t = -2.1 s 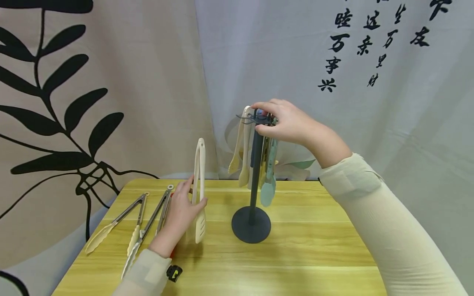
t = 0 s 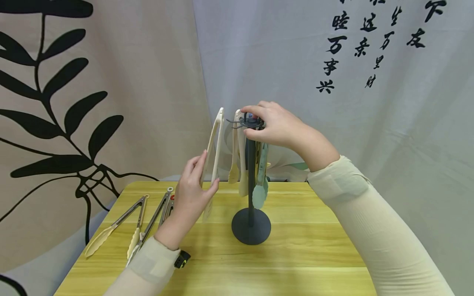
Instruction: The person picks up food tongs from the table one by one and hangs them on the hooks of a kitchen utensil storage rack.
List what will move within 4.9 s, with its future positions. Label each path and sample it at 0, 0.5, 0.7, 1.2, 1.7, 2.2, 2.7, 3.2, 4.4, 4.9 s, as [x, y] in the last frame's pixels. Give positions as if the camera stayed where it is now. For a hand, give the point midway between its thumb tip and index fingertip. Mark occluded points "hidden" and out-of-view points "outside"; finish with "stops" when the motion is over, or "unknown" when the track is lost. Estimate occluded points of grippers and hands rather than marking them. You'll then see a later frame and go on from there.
cream plastic slotted tongs: [214, 163] [216, 163] [217, 163] [221, 163] [226, 163] [229, 162] [229, 162] [231, 163] [237, 160] [239, 157]
left hand: [209, 165] [210, 166] [211, 166] [215, 166] [220, 167] [223, 169] [225, 168] [230, 167] [235, 168] [229, 172]
right hand: [239, 121] [238, 120] [238, 121] [238, 121] [238, 121] [237, 120] [247, 115] [248, 119] stops

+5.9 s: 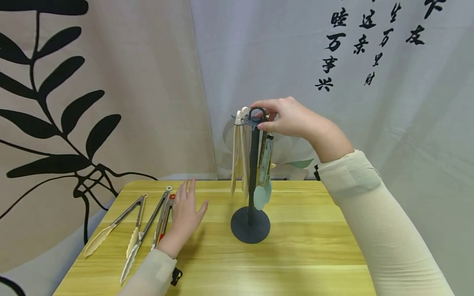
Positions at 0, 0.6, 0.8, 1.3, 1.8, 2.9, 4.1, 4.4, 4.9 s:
red silicone and steel tongs: [166, 224] [166, 224] [166, 224] [168, 226] [169, 227] [180, 221] [187, 204] [190, 198] [195, 193]
left hand: [196, 189] [181, 207] [177, 210] [171, 215] [170, 220] [176, 216] [186, 196] [188, 192] [193, 187]

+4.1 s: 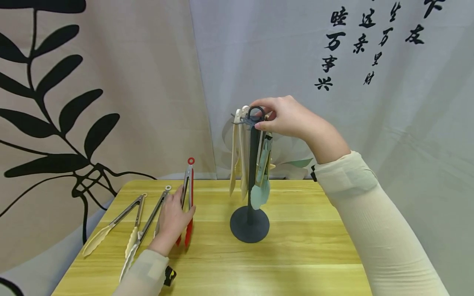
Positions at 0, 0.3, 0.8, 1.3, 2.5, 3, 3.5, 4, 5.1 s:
red silicone and steel tongs: [187, 204] [189, 198] [194, 192] [199, 186] [208, 174] [210, 172] [213, 171] [217, 170] [224, 170]
left hand: [185, 195] [187, 192] [192, 187] [196, 181] [204, 174] [206, 173] [210, 172] [213, 171] [219, 171]

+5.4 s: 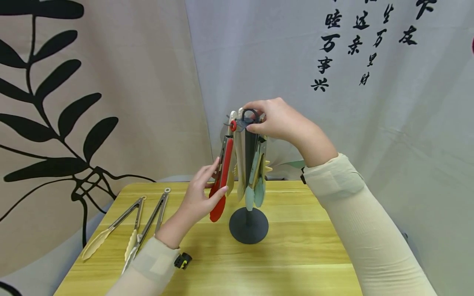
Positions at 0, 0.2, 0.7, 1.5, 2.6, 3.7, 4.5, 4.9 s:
red silicone and steel tongs: [224, 171] [225, 171] [230, 171] [232, 169] [233, 167] stops
left hand: [220, 173] [221, 173] [225, 173] [228, 175] [226, 177] [213, 182] [192, 190] [182, 196]

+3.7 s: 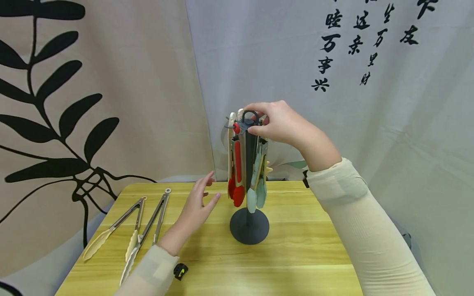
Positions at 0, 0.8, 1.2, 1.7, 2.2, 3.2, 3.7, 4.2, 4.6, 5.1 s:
white-tipped steel tongs: [150, 230] [150, 230] [150, 230] [150, 230] [152, 228] [152, 228] [154, 227] [155, 227] [155, 224] [158, 220]
left hand: [213, 183] [192, 190] [182, 196] [173, 201] [165, 209] [158, 213] [155, 217] [152, 217] [151, 214] [156, 209]

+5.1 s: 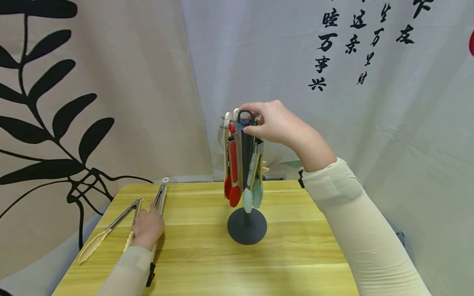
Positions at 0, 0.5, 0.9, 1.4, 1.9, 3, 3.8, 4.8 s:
white-tipped steel tongs: [154, 222] [158, 218] [163, 213] [171, 207] [175, 204] [180, 202] [188, 192] [199, 184]
left hand: [152, 210] [156, 204] [160, 196] [167, 192] [171, 190] [177, 188] [185, 182] [195, 179]
right hand: [236, 121] [236, 121] [239, 120] [249, 117] [246, 115] [248, 117] [245, 119] [242, 119]

